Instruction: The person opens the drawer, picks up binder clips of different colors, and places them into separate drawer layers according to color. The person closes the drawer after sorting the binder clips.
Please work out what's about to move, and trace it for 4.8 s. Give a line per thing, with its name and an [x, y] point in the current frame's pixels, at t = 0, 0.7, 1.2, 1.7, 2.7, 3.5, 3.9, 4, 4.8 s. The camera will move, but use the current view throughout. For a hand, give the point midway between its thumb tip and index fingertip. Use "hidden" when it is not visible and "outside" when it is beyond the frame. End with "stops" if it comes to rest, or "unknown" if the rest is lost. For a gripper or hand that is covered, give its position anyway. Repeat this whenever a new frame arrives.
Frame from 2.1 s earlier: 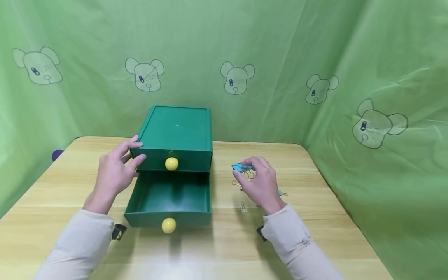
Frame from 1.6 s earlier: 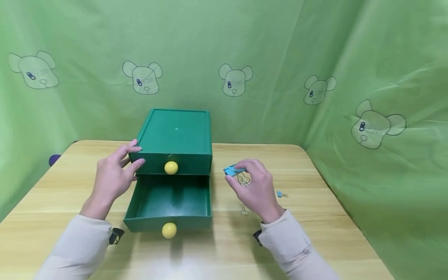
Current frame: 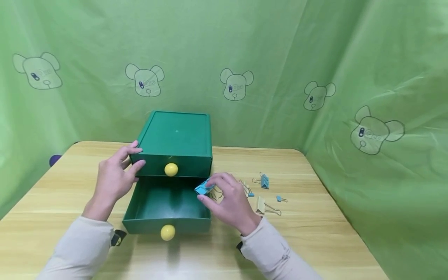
large blue binder clip: [204, 188] [192, 189] [192, 190] [174, 211] stops
right hand: [214, 192] [204, 193] [203, 193] [211, 186] [258, 166] [271, 176] [270, 181] [270, 182] [274, 177]

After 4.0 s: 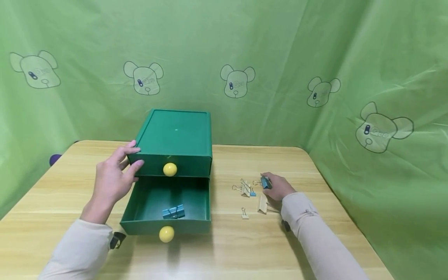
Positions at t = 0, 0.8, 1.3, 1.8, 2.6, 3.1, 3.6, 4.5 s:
large blue binder clip: [265, 182] [269, 179] [264, 172] [259, 169] [250, 170] [241, 172] [231, 177] [206, 186]
right hand: [272, 181] [276, 176] [271, 169] [266, 166] [256, 168] [248, 171] [237, 176] [214, 186]

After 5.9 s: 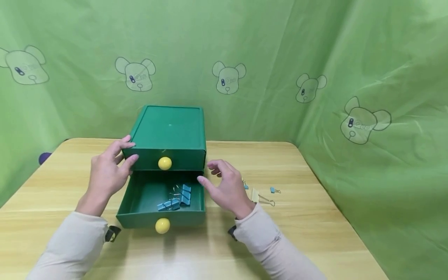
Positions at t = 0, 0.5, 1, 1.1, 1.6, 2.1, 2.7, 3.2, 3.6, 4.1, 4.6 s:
small blue binder clip: [273, 190] hidden hidden hidden [273, 189] [270, 183] [248, 170] [239, 169] [225, 169] [207, 171] [198, 173]
right hand: [214, 171] [247, 161] [271, 167] [274, 172] [279, 187] [276, 183] [254, 169] [247, 171] [236, 172] [218, 175] [208, 177]

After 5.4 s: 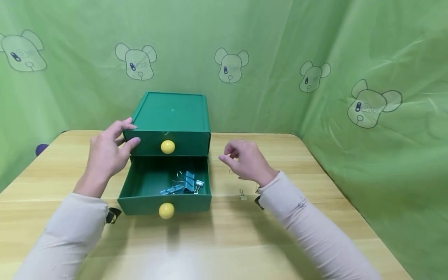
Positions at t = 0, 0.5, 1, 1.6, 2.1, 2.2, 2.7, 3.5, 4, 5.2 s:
small blue binder clip: [250, 176] [250, 176] [249, 174] [249, 173] [252, 171] [253, 170] [253, 167] [248, 162] [244, 159] [224, 159]
right hand: [233, 157] [253, 162] [258, 174] [259, 177] [262, 173] [262, 172] [261, 166] [256, 160] [252, 158] [233, 157]

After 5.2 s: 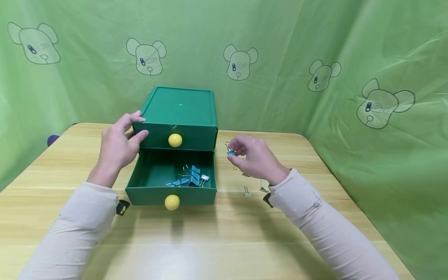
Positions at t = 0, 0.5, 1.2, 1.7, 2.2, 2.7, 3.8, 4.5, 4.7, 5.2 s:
small blue binder clip: [231, 153] [222, 153] [209, 156] [207, 179] [207, 179] [207, 179] hidden hidden hidden hidden
green drawer with yellow knob: [172, 194] [172, 194] [172, 194] [172, 194] [171, 193] [172, 177] [176, 160] stops
right hand: [239, 153] [231, 153] [220, 156] [227, 151] [217, 159] [215, 150] [216, 139] stops

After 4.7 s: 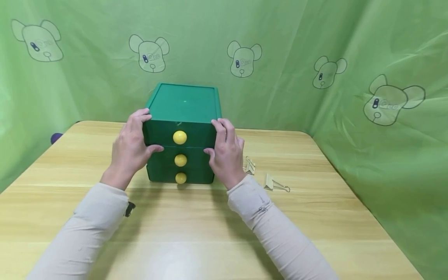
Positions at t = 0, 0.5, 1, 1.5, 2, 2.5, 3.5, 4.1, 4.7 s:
green drawer with yellow knob: [181, 177] [181, 177] [181, 177] [181, 177] [181, 177] [181, 176] [178, 201] [176, 222] [176, 228]
right hand: [220, 134] [220, 135] [224, 136] [203, 177] [195, 182] [191, 182] [187, 212] [185, 237] [185, 245]

